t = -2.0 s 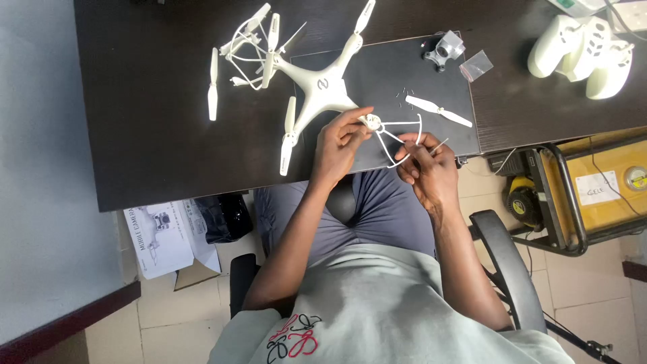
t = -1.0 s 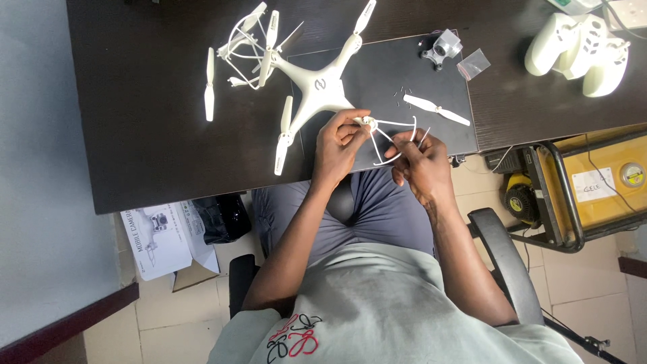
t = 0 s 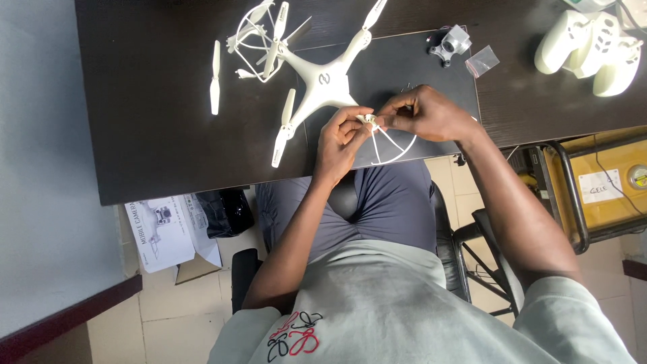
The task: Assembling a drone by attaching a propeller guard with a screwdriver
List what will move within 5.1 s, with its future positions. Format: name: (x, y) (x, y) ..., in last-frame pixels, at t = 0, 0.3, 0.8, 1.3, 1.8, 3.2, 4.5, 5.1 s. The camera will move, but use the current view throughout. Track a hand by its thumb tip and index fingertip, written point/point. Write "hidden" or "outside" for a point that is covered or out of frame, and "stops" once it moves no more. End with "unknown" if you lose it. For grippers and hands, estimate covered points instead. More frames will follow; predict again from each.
white quadcopter drone: (326, 83) (326, 84) (328, 82) (331, 80) (332, 78) (336, 72) (327, 74) (329, 73)
right hand: (380, 122)/(378, 127) (377, 123)/(376, 127) (376, 123)/(380, 119) (380, 125)/(382, 121) (380, 130)/(380, 124) (396, 133)/(395, 131) (376, 120)/(375, 117) (375, 123)/(376, 118)

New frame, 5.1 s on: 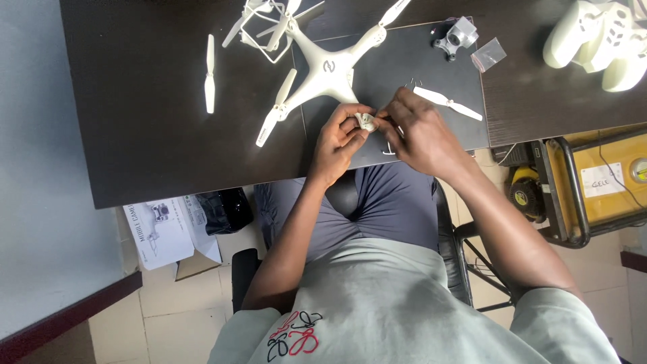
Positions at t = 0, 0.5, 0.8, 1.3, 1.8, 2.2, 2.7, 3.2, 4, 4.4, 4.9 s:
white propeller guard: (389, 150) (389, 150) (406, 132) (408, 145) (398, 142) (398, 143) (394, 149) (387, 147) (387, 150) (385, 152) (389, 147)
small black screwdriver: hidden (419, 106) (420, 118) (420, 139) (413, 142) (409, 138) (402, 136) (404, 129) (403, 123) stops
left hand: (365, 132)/(367, 109) (367, 130)/(369, 112) (367, 129)/(369, 113) (367, 130)/(370, 116) (374, 134)/(379, 119) (376, 135)/(383, 117) (377, 133)/(382, 115) (373, 132)/(377, 115) (372, 132)/(379, 116) (371, 133)/(376, 118) (371, 129)/(379, 110)
right hand: (378, 125)/(380, 119) (423, 116)/(414, 103) (410, 122)/(412, 110) (399, 138)/(401, 131) (393, 138)/(394, 132) (392, 132)/(396, 128) (390, 132)/(394, 129) (391, 138)/(391, 132) (383, 137)/(385, 132) (381, 136)/(384, 134) (387, 131)/(391, 124)

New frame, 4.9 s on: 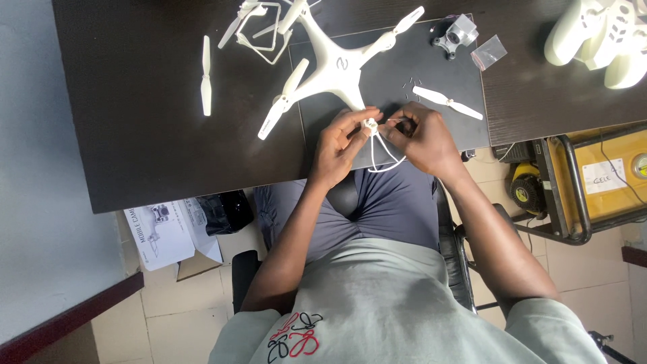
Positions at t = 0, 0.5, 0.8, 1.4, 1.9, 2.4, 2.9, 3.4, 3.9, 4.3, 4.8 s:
white quadcopter drone: (337, 69) (334, 70) (336, 71) (330, 75) stops
small black screwdriver: (401, 121) (390, 145) (386, 141) (395, 135) hidden hidden hidden hidden hidden hidden hidden
right hand: (385, 132)/(388, 125) (371, 147)/(382, 150) (376, 146)/(383, 149) (383, 140)/(382, 135) (377, 131)/(380, 131) (376, 126)/(376, 121) (411, 210)/(397, 210) (362, 216)/(365, 209) (359, 210)/(368, 208) (371, 218)/(375, 213) (360, 215)/(369, 213)

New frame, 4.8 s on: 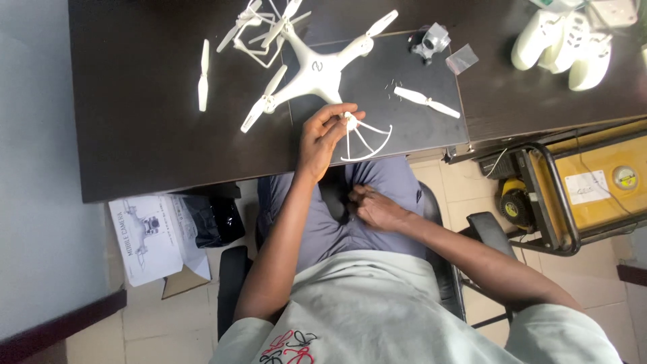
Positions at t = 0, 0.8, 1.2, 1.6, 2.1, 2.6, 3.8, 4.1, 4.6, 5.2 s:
small black screwdriver: hidden (431, 99) (441, 97) (414, 119) (413, 114) (402, 115) (378, 111) (374, 109) (373, 107) (366, 109)
right hand: (350, 215)/(359, 214) (414, 102)/(426, 96) (420, 101)/(436, 93) (405, 106)/(410, 104) (401, 102)/(408, 100) (404, 98)/(409, 98) (365, 123)/(363, 105) (363, 123)/(360, 106) stops

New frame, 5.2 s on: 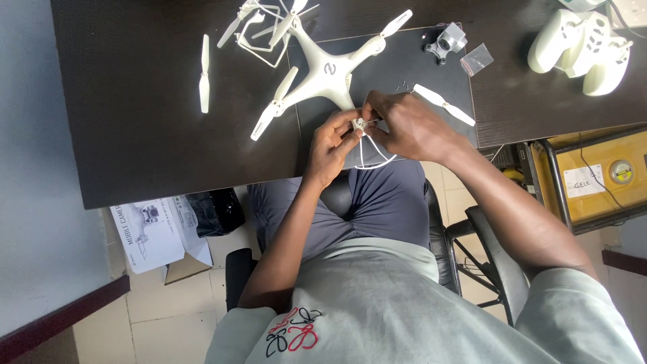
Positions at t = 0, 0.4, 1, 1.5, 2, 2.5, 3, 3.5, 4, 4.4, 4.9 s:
small black screwdriver: (378, 120) (359, 128) (416, 108) (421, 121) (430, 126) (438, 128) (441, 130) (459, 129) (460, 120) (456, 124) (455, 126)
left hand: (362, 131)/(365, 110) (361, 132)/(363, 114) (360, 130)/(368, 111) (365, 130)/(371, 111) (361, 132)/(362, 104) (400, 112)/(405, 111) (396, 113)/(395, 115) (413, 108)/(419, 99) (410, 123)/(413, 102) (410, 126)/(416, 105) (410, 128)/(417, 108)
right hand: (371, 133)/(370, 119) (376, 129)/(366, 114) (406, 116)/(408, 103) (415, 126)/(415, 119) (430, 127)/(432, 124) (433, 127)/(438, 124) (434, 128)/(441, 124) (446, 126)/(455, 121) (448, 119)/(446, 114) stops

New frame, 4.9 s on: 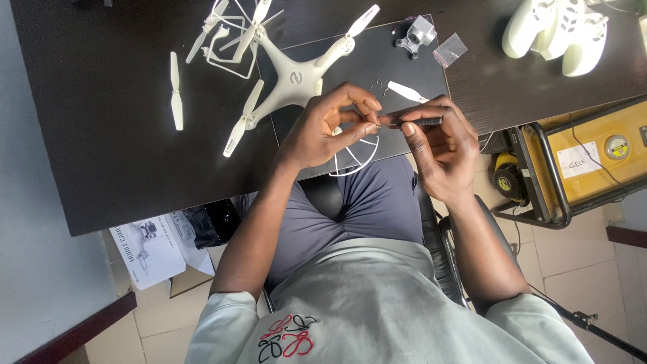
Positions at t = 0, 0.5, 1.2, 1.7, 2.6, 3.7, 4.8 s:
small black screwdriver: (418, 122) (404, 120) (413, 102) (451, 120) (444, 120) (409, 126) (399, 135)
left hand: (374, 128)/(378, 107) (364, 129)/(364, 107) (355, 114)/(358, 108) (388, 132)/(387, 130) (376, 110)/(378, 105) (360, 128)/(366, 121) (358, 130)/(357, 114)
right hand: (408, 121)/(406, 115) (389, 119)/(390, 116) (404, 101)/(406, 96) (445, 118)/(446, 116) (436, 118)/(437, 113) (398, 126)/(397, 120) (388, 135)/(388, 127)

